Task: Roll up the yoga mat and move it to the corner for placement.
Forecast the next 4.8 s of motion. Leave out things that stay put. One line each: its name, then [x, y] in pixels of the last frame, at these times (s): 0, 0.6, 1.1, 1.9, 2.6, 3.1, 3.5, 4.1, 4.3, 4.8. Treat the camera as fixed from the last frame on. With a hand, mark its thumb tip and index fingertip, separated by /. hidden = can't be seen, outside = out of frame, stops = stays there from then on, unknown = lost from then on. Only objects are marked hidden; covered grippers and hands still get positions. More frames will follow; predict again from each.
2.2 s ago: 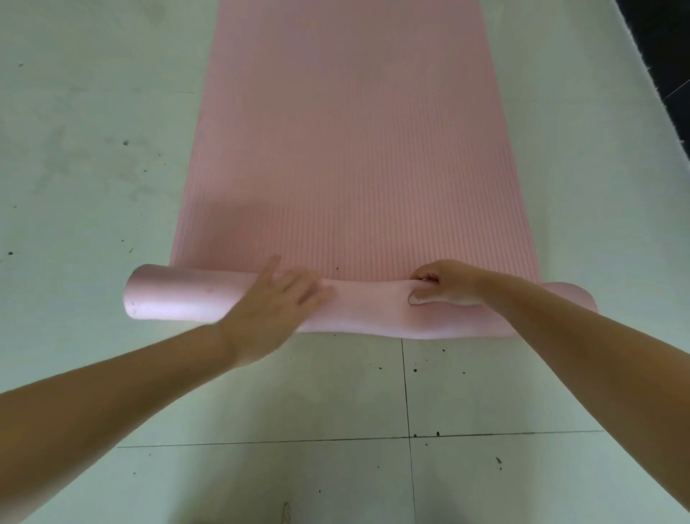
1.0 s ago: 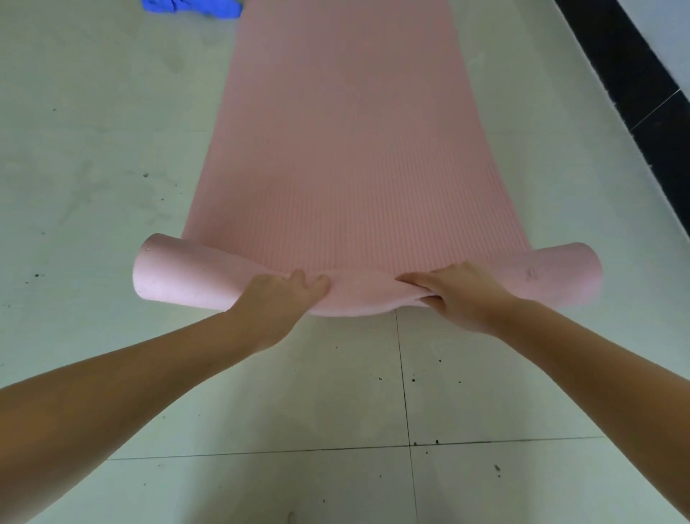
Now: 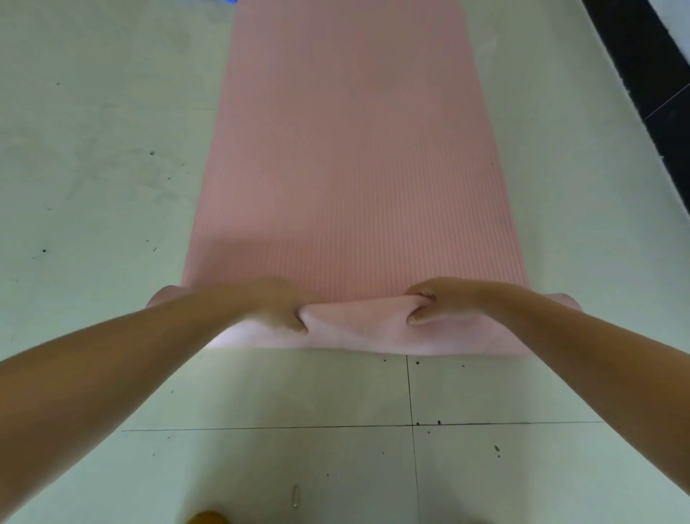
pink yoga mat: [356, 216] [356, 203] [357, 191] [346, 226] [344, 206] [345, 184] [344, 186] [329, 215] [329, 215] [327, 196]
left hand: [306, 330]/[317, 312] [310, 275]/[326, 243] [321, 283]/[346, 241] [301, 378]/[339, 342] [326, 373]/[335, 286] [313, 301]/[336, 241] [318, 314]/[346, 273] [294, 314]/[307, 270] [326, 352]/[334, 285] [325, 305]/[337, 241]
right hand: [409, 320]/[403, 312] [410, 353]/[390, 283] [401, 287]/[381, 245] [399, 376]/[364, 343] [395, 275]/[391, 251] [392, 296]/[374, 243] [399, 316]/[375, 284] [385, 305]/[383, 268] [391, 262]/[387, 235] [380, 330]/[356, 251]

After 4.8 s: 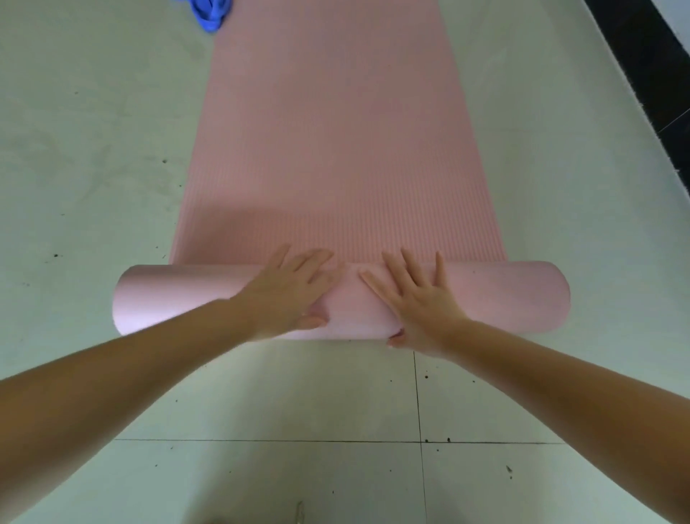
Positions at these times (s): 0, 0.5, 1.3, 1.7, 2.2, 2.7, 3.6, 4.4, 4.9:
pink yoga mat: [337, 205] [339, 201] [331, 196] [331, 187] [334, 239] [331, 211] [331, 216] [323, 190] [325, 189]
left hand: [334, 316]/[347, 251] [301, 334]/[335, 269] [283, 249]/[286, 210] [331, 310]/[344, 230] [321, 384]/[345, 310] [305, 261]/[300, 211] [297, 345]/[321, 275] [333, 269]/[330, 214] [314, 286]/[328, 211]
right hand: [389, 341]/[365, 261] [383, 312]/[354, 269] [398, 292]/[396, 248] [387, 298]/[370, 228] [390, 372]/[374, 321] [398, 273]/[394, 229] [399, 336]/[383, 268] [393, 307]/[379, 222] [385, 272]/[363, 210]

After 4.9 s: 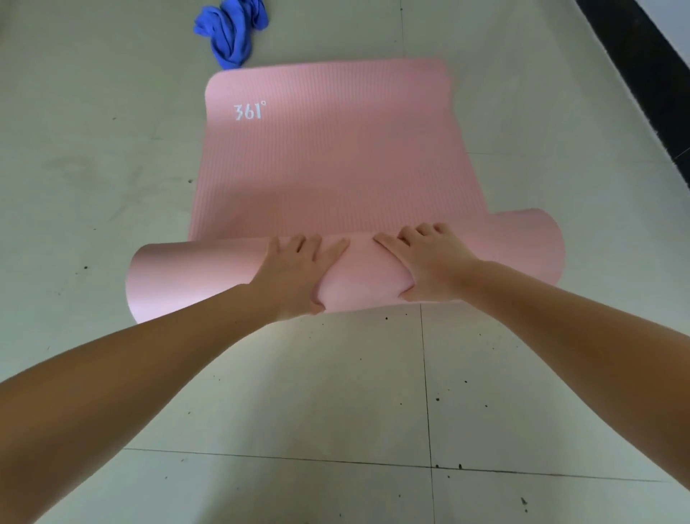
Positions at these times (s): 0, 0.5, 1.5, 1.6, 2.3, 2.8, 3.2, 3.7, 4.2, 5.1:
pink yoga mat: [341, 211] [333, 310] [333, 258] [334, 281] [341, 306] [344, 251] [352, 240] [310, 73] hidden hidden
left hand: [327, 304]/[343, 232] [287, 389]/[319, 312] [327, 326]/[347, 245] [324, 357]/[348, 272] [330, 396]/[348, 295] [320, 239]/[307, 181] [159, 203]/[152, 222] outside unknown
right hand: [398, 292]/[377, 231] [389, 377]/[367, 312] [384, 323]/[363, 246] [386, 356]/[365, 273] [401, 266]/[402, 226] [368, 283]/[359, 203] [368, 256]/[360, 185] [420, 180]/[440, 159] unknown

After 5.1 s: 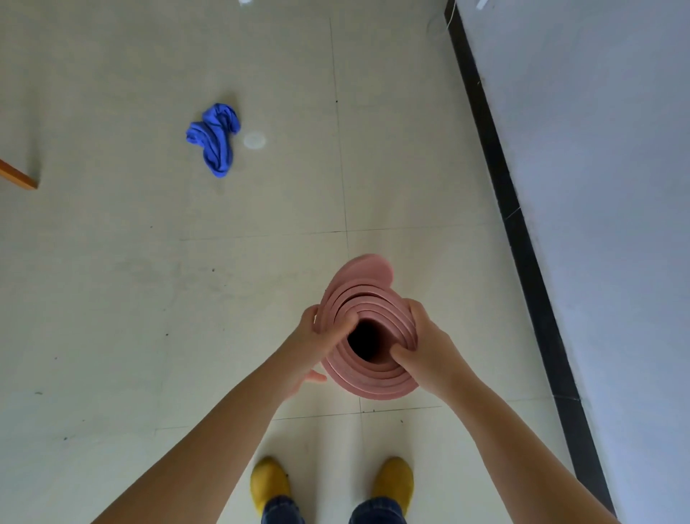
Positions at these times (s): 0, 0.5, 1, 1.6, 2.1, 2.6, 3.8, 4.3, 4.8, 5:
pink yoga mat: [367, 330] [372, 385] outside hidden hidden hidden hidden hidden hidden hidden
left hand: [357, 311]/[336, 304] [345, 390]/[347, 347] outside unknown
right hand: [391, 346]/[394, 303] [397, 401]/[427, 353] outside unknown

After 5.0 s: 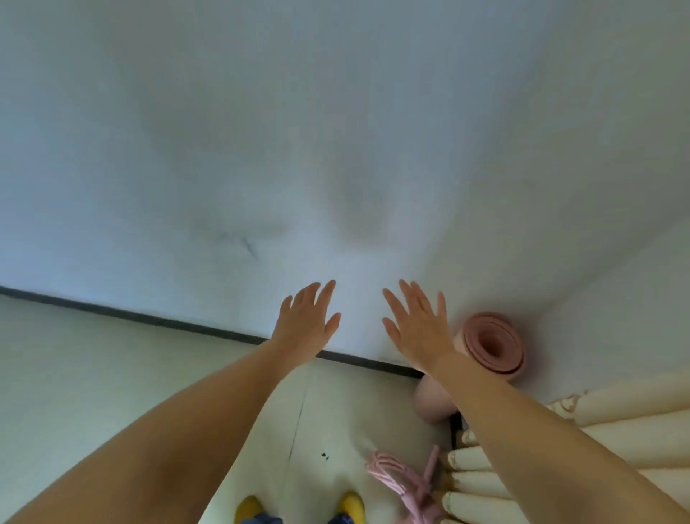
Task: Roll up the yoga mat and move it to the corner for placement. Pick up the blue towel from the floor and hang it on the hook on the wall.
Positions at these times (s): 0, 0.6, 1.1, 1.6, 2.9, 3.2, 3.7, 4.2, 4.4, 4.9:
left hand: [337, 310]/[329, 276] outside outside unknown
right hand: [388, 317]/[393, 303] outside outside outside outside outside outside outside outside outside

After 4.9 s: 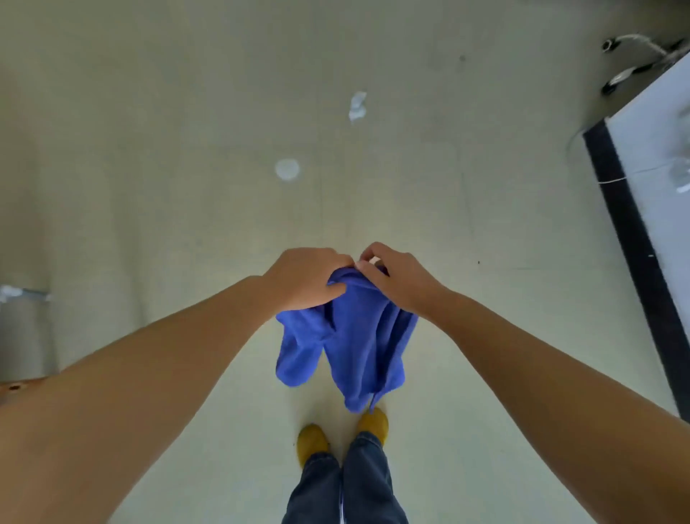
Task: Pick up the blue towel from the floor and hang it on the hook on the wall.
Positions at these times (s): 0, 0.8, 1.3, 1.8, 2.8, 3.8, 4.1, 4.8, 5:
blue towel: [350, 333] [399, 270] hidden hidden hidden hidden hidden hidden hidden
left hand: [340, 279]/[347, 276] [449, 75]/[469, 148] unknown
right hand: [358, 263]/[359, 267] [574, 151]/[591, 226] unknown

